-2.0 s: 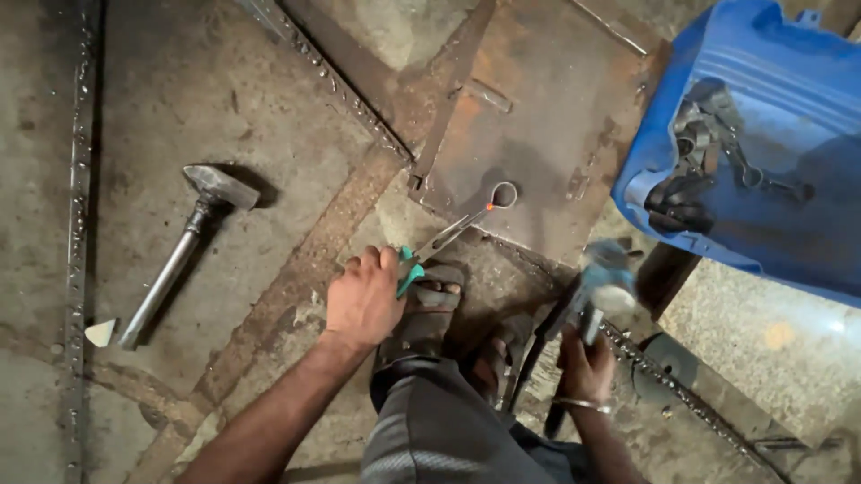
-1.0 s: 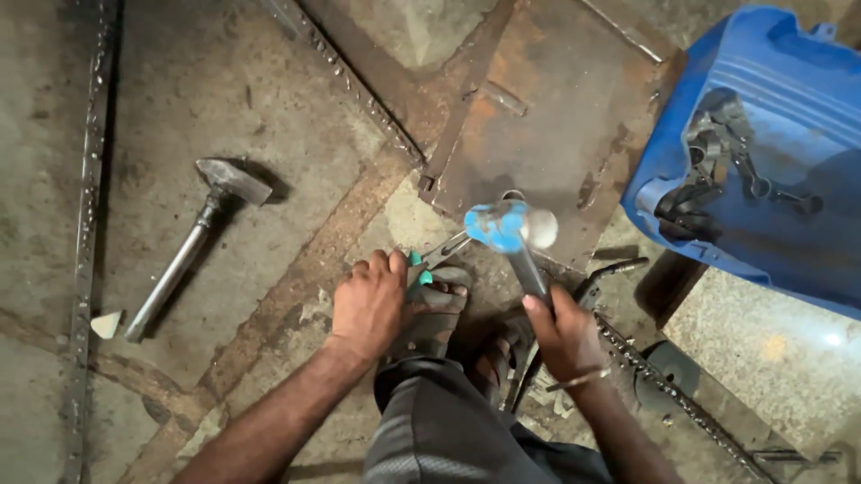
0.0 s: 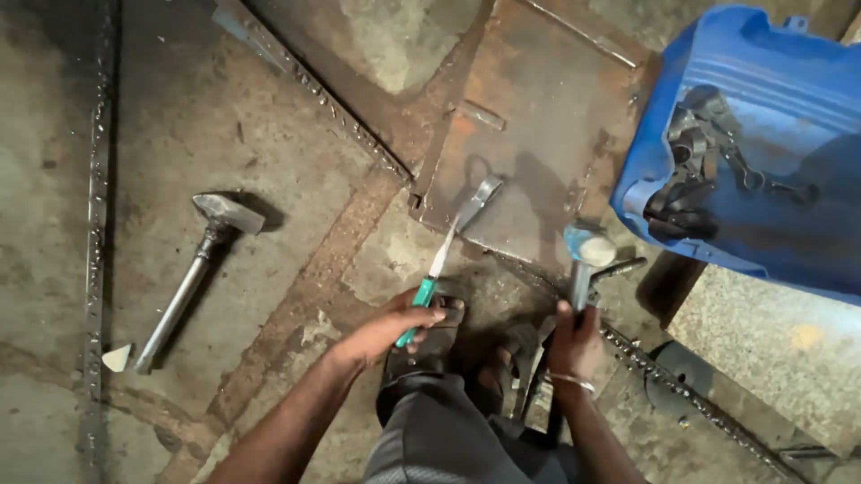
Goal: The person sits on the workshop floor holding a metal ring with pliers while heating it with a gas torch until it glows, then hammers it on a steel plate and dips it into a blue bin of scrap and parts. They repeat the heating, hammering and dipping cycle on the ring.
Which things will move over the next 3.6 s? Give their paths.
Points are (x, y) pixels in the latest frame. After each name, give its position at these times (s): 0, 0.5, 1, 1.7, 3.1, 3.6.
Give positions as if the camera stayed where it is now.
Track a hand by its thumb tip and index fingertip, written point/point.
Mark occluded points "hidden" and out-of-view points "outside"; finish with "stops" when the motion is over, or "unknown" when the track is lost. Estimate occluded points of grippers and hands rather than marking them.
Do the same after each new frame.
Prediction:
green-handled long-nose pliers: (433, 273) (438, 274) (435, 269) (477, 275) (466, 271) (472, 264)
blue-headed sledge hammer: (589, 247) (553, 241) stops
metal ring clamp with tail: (486, 192) (495, 198) (505, 200) (502, 182) (489, 158) (488, 160)
left hand: (441, 319)/(451, 304) (435, 311)/(432, 286) (431, 301)/(413, 282) (486, 314)/(479, 308) (462, 313)/(474, 289) (475, 305)/(492, 285)
right hand: (564, 305)/(575, 319) (521, 294)/(533, 307) stops

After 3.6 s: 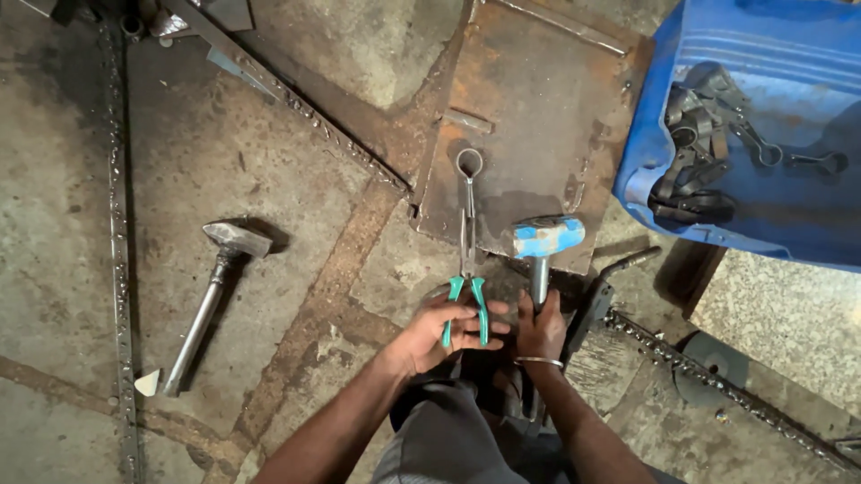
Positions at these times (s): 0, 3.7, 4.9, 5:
green-handled long-nose pliers: (467, 269) (289, 252) (461, 342) (464, 339)
blue-headed sledge hammer: (548, 238) (574, 295) stops
metal ring clamp with tail: (470, 167) hidden (365, 69) (365, 69)
left hand: (472, 309)/(490, 288) (271, 298)/(274, 290) (451, 374)/(458, 359) (454, 372)/(456, 360)
right hand: (521, 294)/(539, 302) (690, 303)/(691, 288) (691, 263)/(704, 249) (682, 259)/(706, 241)

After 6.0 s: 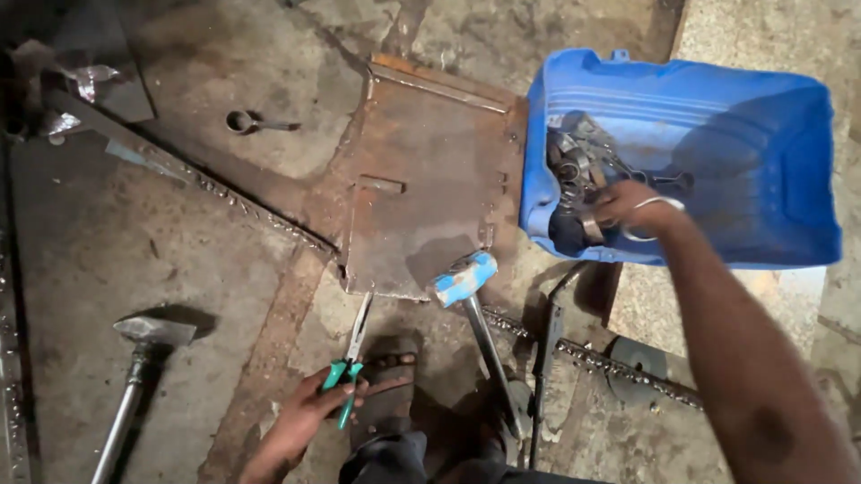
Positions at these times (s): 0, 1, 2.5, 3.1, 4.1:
green-handled long-nose pliers: (351, 354) (368, 356) (386, 339) (382, 340) (376, 342)
metal ring clamp with tail: (592, 215) (389, 231) (387, 245) stops
left hand: (349, 387)/(357, 373) (364, 393)/(373, 381) (381, 381)/(393, 355) (377, 380)/(394, 356) (371, 377)/(390, 354)
right hand: (587, 224)/(595, 219) (387, 238)/(379, 214) (370, 268)/(390, 222) stops

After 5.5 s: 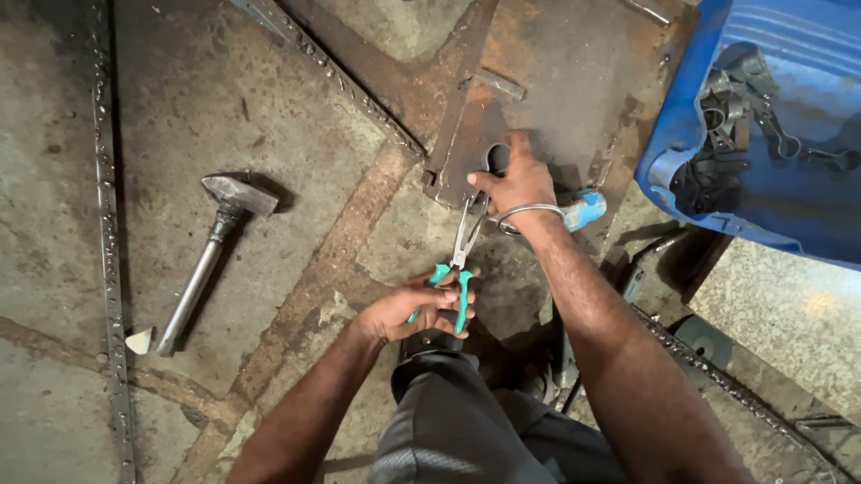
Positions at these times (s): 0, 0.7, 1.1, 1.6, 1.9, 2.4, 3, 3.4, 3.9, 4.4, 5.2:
green-handled long-nose pliers: (459, 259) (473, 270) (481, 275) (478, 271) (472, 275) (477, 277) (477, 276) (475, 280) stops
blue-headed sledge hammer: (576, 212) (576, 212) (566, 217) outside (549, 169) (540, 173) (623, 165) (632, 121) (618, 76) stops
metal ring clamp with tail: (498, 161) (498, 166) (508, 175) (506, 170) (493, 177) (500, 177) (509, 177) (508, 181) (500, 179) (505, 179) (510, 186)
black welding torch: (632, 284) (632, 284) (632, 284) (632, 284) (632, 284) (632, 284) (632, 284) (632, 284) (625, 298) (610, 351) (591, 303)
left hand: (452, 295)/(473, 272) (484, 290)/(486, 302) (489, 296)/(493, 309) (485, 296)/(488, 309) (479, 296)/(482, 310) (485, 298)/(485, 313) (485, 299)/(486, 312) (481, 302)/(481, 315) stops
right hand: (472, 180)/(506, 139) (482, 181)/(517, 137) (541, 305)/(576, 295) (706, 354)/(675, 318) (564, 286)/(567, 307) (572, 279)/(597, 287) (575, 279)/(593, 297) (609, 234)/(636, 229) (606, 319)/(625, 325) (590, 391)/(599, 388) (593, 321)/(587, 342)

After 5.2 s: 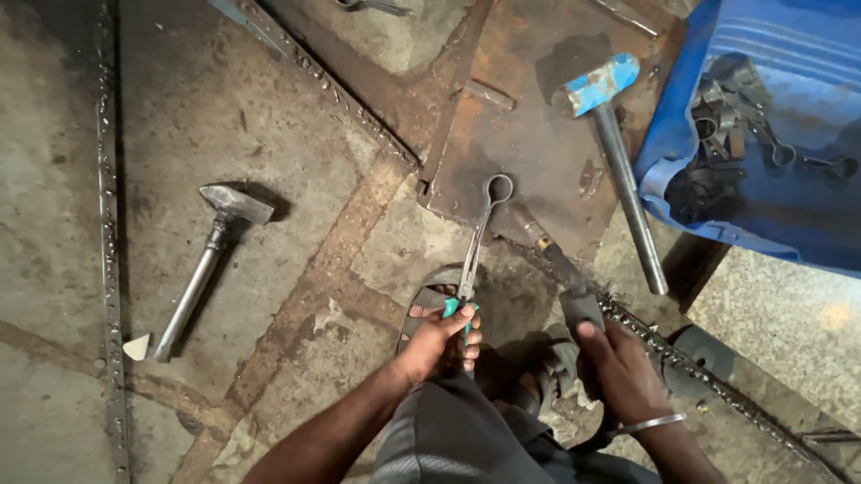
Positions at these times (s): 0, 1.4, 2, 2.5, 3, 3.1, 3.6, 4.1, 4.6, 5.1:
green-handled long-nose pliers: (465, 289) (467, 292) (466, 292) (466, 292) (465, 292) (466, 290) (466, 290) (469, 290) (446, 275) (427, 253)
metal ring clamp with tail: (499, 191) (498, 193) (498, 192) (497, 192) (498, 191) (496, 190) (496, 189) (498, 190) (521, 191) (510, 191)
black welding torch: (580, 304) (564, 298) (564, 297) (568, 295) (568, 294) (583, 290) (588, 285) (590, 282) (590, 281) (589, 307)
left hand: (469, 307)/(472, 324) (472, 311)/(474, 327) (471, 309)/(475, 326) (470, 309)/(475, 325) (472, 307)/(474, 325) (471, 308)/(473, 326) (470, 309)/(473, 324) (474, 309)/(478, 326) (455, 295)/(446, 287) (413, 283)/(395, 258)
right hand: (583, 321)/(579, 342) (576, 312)/(569, 340) (578, 312)/(571, 343) (574, 308)/(555, 310) (578, 309)/(565, 313) (589, 305)/(580, 330) (593, 302)/(583, 334) (587, 300)/(580, 325) (590, 299)/(580, 318) (595, 329)/(591, 336)

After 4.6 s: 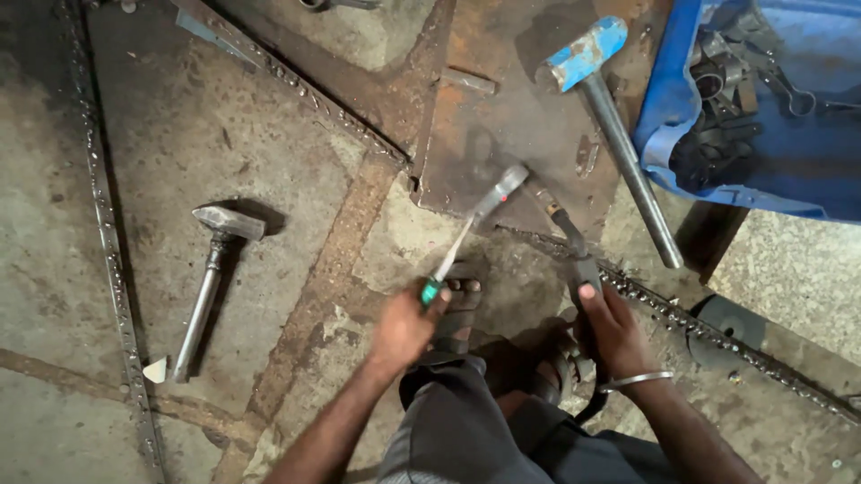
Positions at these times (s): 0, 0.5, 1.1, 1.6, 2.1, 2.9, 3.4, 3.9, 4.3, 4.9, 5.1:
green-handled long-nose pliers: (440, 273) (419, 253) (424, 257) (439, 270) (465, 287) (467, 273) (471, 274) (470, 265) (471, 265) (483, 275) (481, 285)
black welding torch: (583, 272) (588, 299) (583, 286) (580, 277) (583, 278) (581, 278) (582, 276) (582, 276) (580, 276) (586, 277) (596, 294)
left hand: (451, 293)/(442, 285) (407, 284)/(386, 261) (421, 292)/(390, 261) (442, 291)/(421, 288) (456, 304)/(474, 308) (460, 291)/(473, 292) (460, 290)/(475, 298) (459, 281)/(475, 287) (465, 286)/(475, 287) (486, 294)/(491, 306) (483, 302)/(490, 317)
right hand: (587, 288)/(580, 307) (593, 318)/(591, 325) (585, 301)/(586, 329) (580, 294)/(582, 320) (585, 294)/(586, 318) (583, 294)/(584, 314) (584, 292)/(583, 316) (584, 293)/(580, 315) (581, 294)/(579, 315) (589, 296)/(583, 309) (602, 309)/(599, 324)

